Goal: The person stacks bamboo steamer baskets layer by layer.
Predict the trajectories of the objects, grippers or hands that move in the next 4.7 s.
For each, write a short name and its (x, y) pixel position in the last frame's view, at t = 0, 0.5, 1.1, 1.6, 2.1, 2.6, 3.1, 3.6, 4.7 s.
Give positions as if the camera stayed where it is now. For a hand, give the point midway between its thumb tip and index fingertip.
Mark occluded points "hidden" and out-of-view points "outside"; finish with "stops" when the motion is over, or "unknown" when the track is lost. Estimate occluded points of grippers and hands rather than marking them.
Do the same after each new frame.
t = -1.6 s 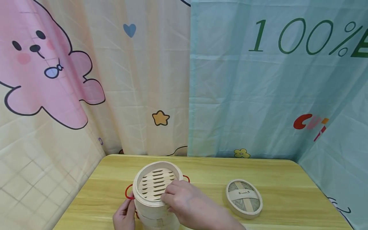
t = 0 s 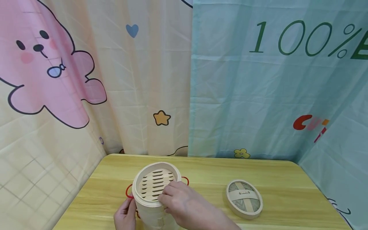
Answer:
right hand: (164, 209) (159, 207) (158, 207) (157, 207) (157, 208) (155, 205) (203, 178) (236, 187) (243, 196)

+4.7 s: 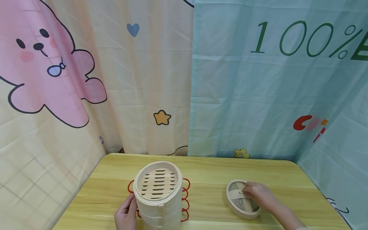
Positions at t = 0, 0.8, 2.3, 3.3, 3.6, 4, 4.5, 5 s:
woven bamboo steamer lid: (244, 198) (217, 168) (157, 174) stops
right hand: (243, 195) (219, 162) (159, 165) stops

